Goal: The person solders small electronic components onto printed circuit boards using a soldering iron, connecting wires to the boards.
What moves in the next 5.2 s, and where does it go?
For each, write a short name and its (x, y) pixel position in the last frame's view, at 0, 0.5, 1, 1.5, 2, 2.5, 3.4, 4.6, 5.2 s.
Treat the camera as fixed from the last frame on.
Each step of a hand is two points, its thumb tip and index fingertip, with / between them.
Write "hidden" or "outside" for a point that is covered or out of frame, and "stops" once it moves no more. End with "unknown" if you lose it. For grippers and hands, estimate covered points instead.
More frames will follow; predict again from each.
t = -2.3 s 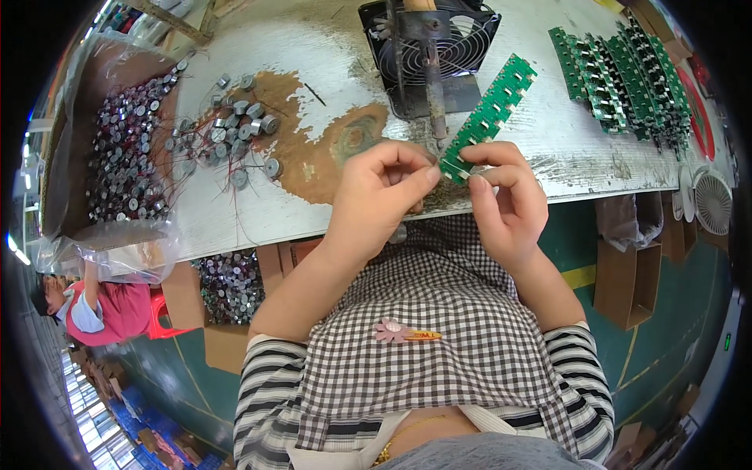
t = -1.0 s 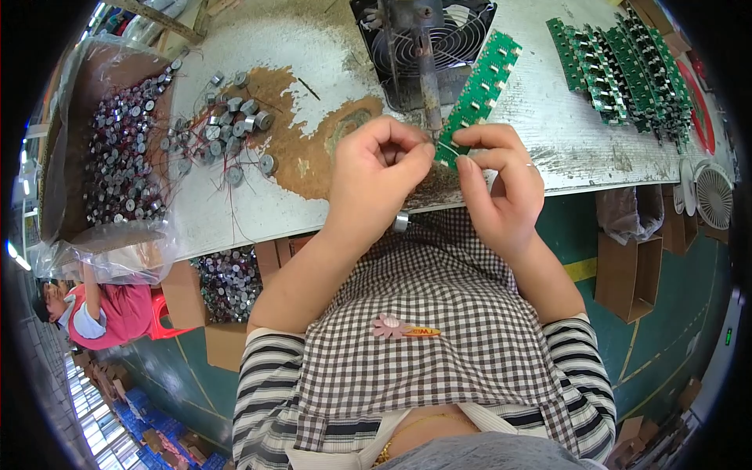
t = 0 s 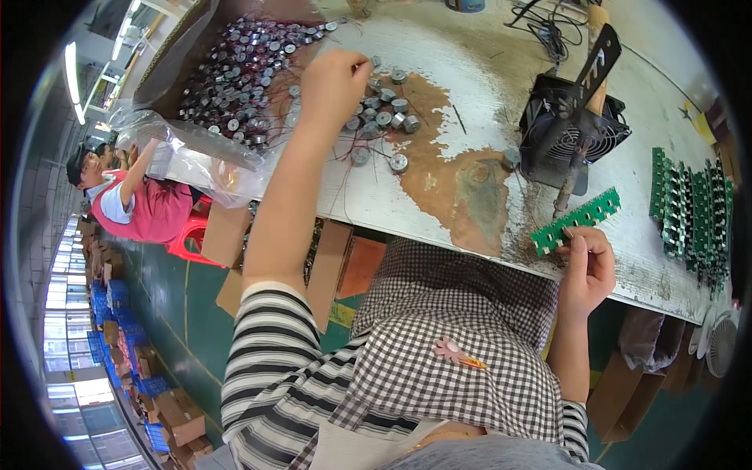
small silver wired component: hidden hidden hidden (451, 255) (483, 261) hidden hidden (494, 187) (494, 187)
left hand: (369, 69)/(365, 67) (383, 81)/(379, 84) (381, 68)/(383, 56) (500, 197)/(496, 199) (513, 224)/(510, 227) (531, 219)/(524, 220) (535, 226)/(528, 229) (427, 59)/(413, 47) (506, 212)/(502, 211)
right hand: (578, 239)/(575, 244) (584, 241)/(578, 244) (583, 236)/(579, 238) (579, 246)/(576, 251) (550, 249)/(560, 251) (555, 249)/(564, 251) (553, 250)/(564, 252) (577, 239)/(574, 243) (566, 245)/(570, 245)

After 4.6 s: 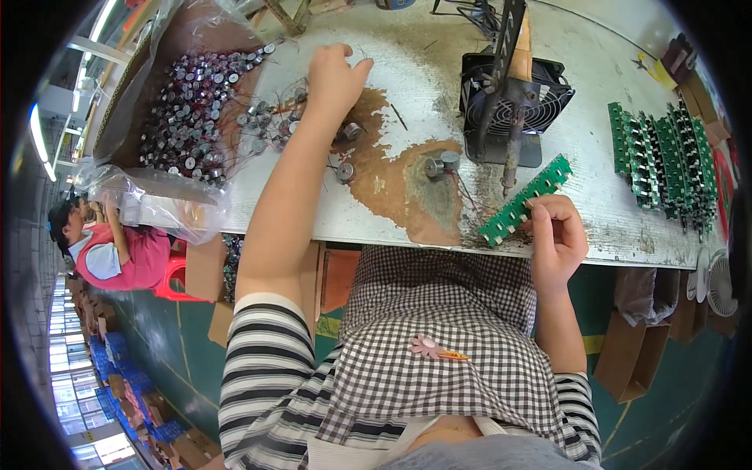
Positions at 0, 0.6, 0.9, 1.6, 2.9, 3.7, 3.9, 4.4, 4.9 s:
green circuit board strip: (526, 201) (524, 197) (520, 199) (523, 184) (519, 214) (510, 211) (514, 212) (510, 205) (513, 203)
small silver wired component: hidden (423, 244) hidden hidden hidden (432, 166) stops
small silver wired component: hidden hidden hidden hidden hidden hidden (319, 144) (428, 257) hidden
thin solder wire: hidden (526, 211) (508, 217) (509, 204) hidden hidden hidden (505, 213) (510, 214)
left hand: (363, 62)/(348, 53) (457, 197)/(455, 197) (480, 212)/(476, 212) (492, 201)/(491, 202) (494, 218)/(489, 212) (306, 88)/(310, 88) (335, 111)/(338, 109) (469, 206)/(470, 206) (493, 201)/(488, 205)
right hand: (540, 209)/(537, 215) (529, 218)/(533, 218) (514, 224)/(522, 225) (517, 211)/(525, 212) (535, 213)/(538, 215) (537, 208)/(535, 212) (536, 212)/(535, 215) (511, 222)/(518, 222) (515, 218)/(523, 218)

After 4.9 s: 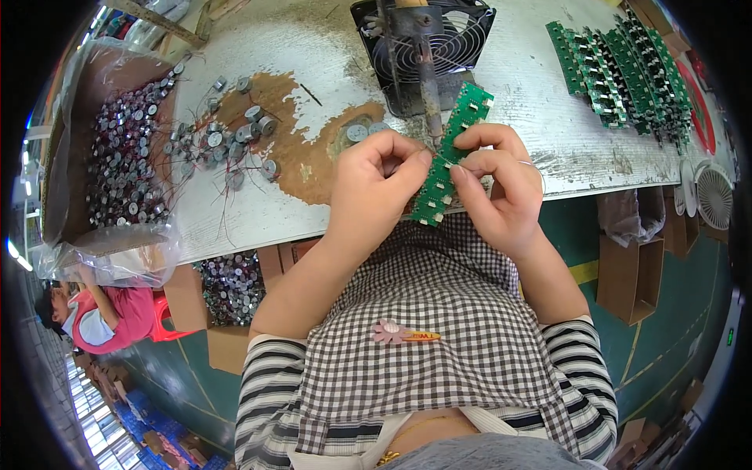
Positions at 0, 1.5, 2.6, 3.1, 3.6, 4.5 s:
green circuit board strip: (451, 153) (450, 151) (447, 177) (450, 177) (442, 172) (444, 174)
small silver wired component: hidden hidden hidden (273, 117) (371, 216) (394, 176)
thin solder wire: (450, 166) (447, 155) hidden hidden (470, 159) (450, 169)
left hand: (427, 156)/(424, 162) (432, 159)/(423, 159) (260, 143)/(256, 142) (248, 116)/(242, 100) (363, 164)/(370, 147) (428, 163)/(423, 164)
right hand: (457, 168)/(466, 167) (456, 164)/(463, 160) (481, 151)/(482, 155) (482, 153)/(484, 157) (475, 161)/(479, 162) (458, 170)/(467, 168)

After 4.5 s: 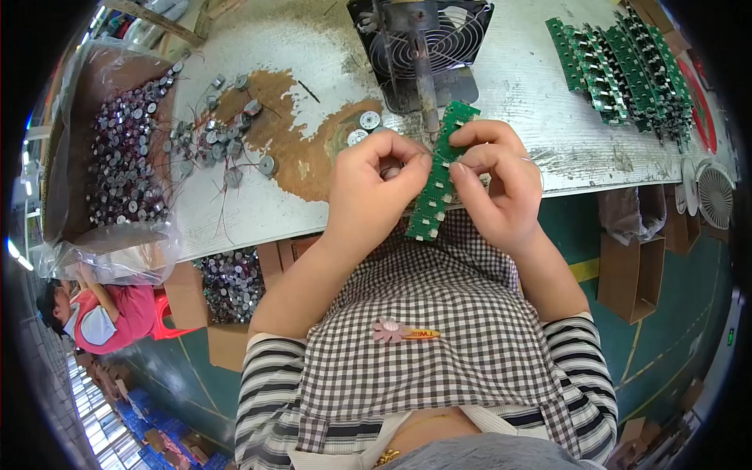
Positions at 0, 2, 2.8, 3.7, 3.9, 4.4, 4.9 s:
green circuit board strip: (442, 170) (431, 176) (433, 175) (433, 181) (431, 182) (426, 187) (415, 194)
small silver wired component: (391, 173) hidden hidden (347, 126) stops
thin solder wire: (448, 166) hidden hidden hidden hidden (464, 156) (443, 168)
left hand: (426, 160)/(422, 161) (425, 149)/(418, 152) (424, 148)/(415, 153) (226, 80)/(227, 71) (246, 82)/(253, 71) (341, 173)/(345, 173) (384, 163)/(379, 158)
right hand: (456, 166)/(465, 164) (458, 150)/(465, 150) (461, 153)/(471, 154) (470, 149)/(476, 153) (468, 149)/(474, 153) (469, 160)/(473, 159) (449, 172)/(454, 170)

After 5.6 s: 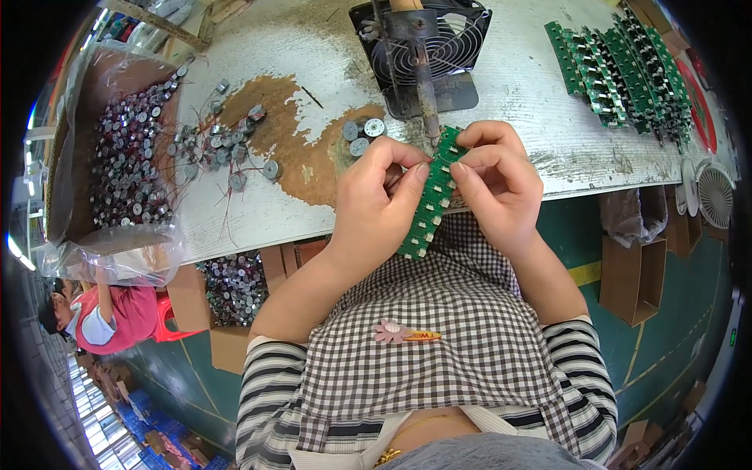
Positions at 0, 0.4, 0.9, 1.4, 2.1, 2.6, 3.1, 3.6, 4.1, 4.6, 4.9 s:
green circuit board strip: (432, 194) (435, 186) (432, 188) (430, 200) (429, 199) (441, 196) (441, 194) (440, 197) (429, 203) (421, 208) (427, 203)
left hand: (422, 168)/(416, 165) (425, 162)/(418, 158) (423, 163)/(418, 160) (423, 172)/(416, 171) (421, 166)/(412, 165) (186, 92)/(181, 89) (193, 98)/(189, 100) (232, 120)/(238, 113) (366, 160)/(371, 161) (423, 167)/(418, 169) (425, 155)/(420, 159)
right hand: (457, 171)/(461, 166) (455, 163)/(461, 161) (458, 162)/(463, 160) (458, 176)/(462, 172) (452, 170)/(457, 167) (472, 157)/(477, 159) (471, 154)/(477, 156) (471, 160)/(480, 165) (458, 174)/(465, 174) (451, 181)/(457, 176) (452, 171)/(459, 166)

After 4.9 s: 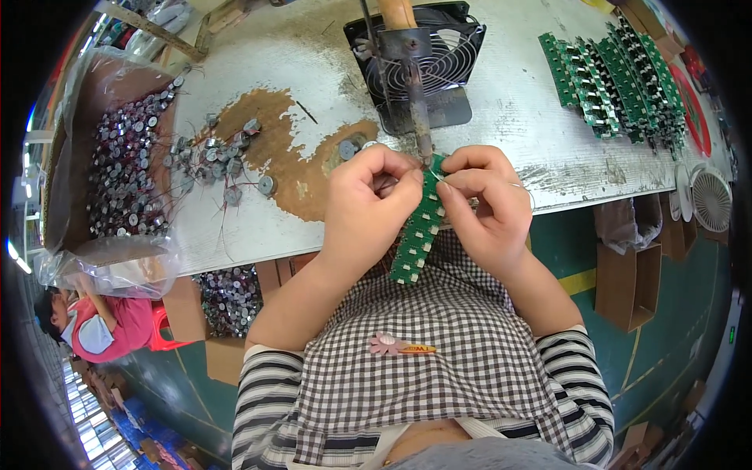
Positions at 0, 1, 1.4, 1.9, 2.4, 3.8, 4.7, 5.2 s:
green circuit board strip: (421, 221) (417, 233) (418, 229) (368, 225) (372, 243) (345, 209) (325, 185) (315, 178)
left hand: (419, 173)/(413, 177) (419, 185)/(414, 189) (353, 163)/(341, 141) (326, 226)/(334, 199) (326, 215)/(330, 189) (321, 196)/(327, 188) (306, 181)/(330, 180) (307, 191)/(327, 179)
right hand: (445, 189)/(452, 184) (441, 196)/(450, 194) (448, 190)/(455, 188) (468, 230)/(467, 221) (389, 188)/(374, 188) (366, 190)/(363, 182) (344, 186)/(348, 178) (347, 188)/(348, 190)

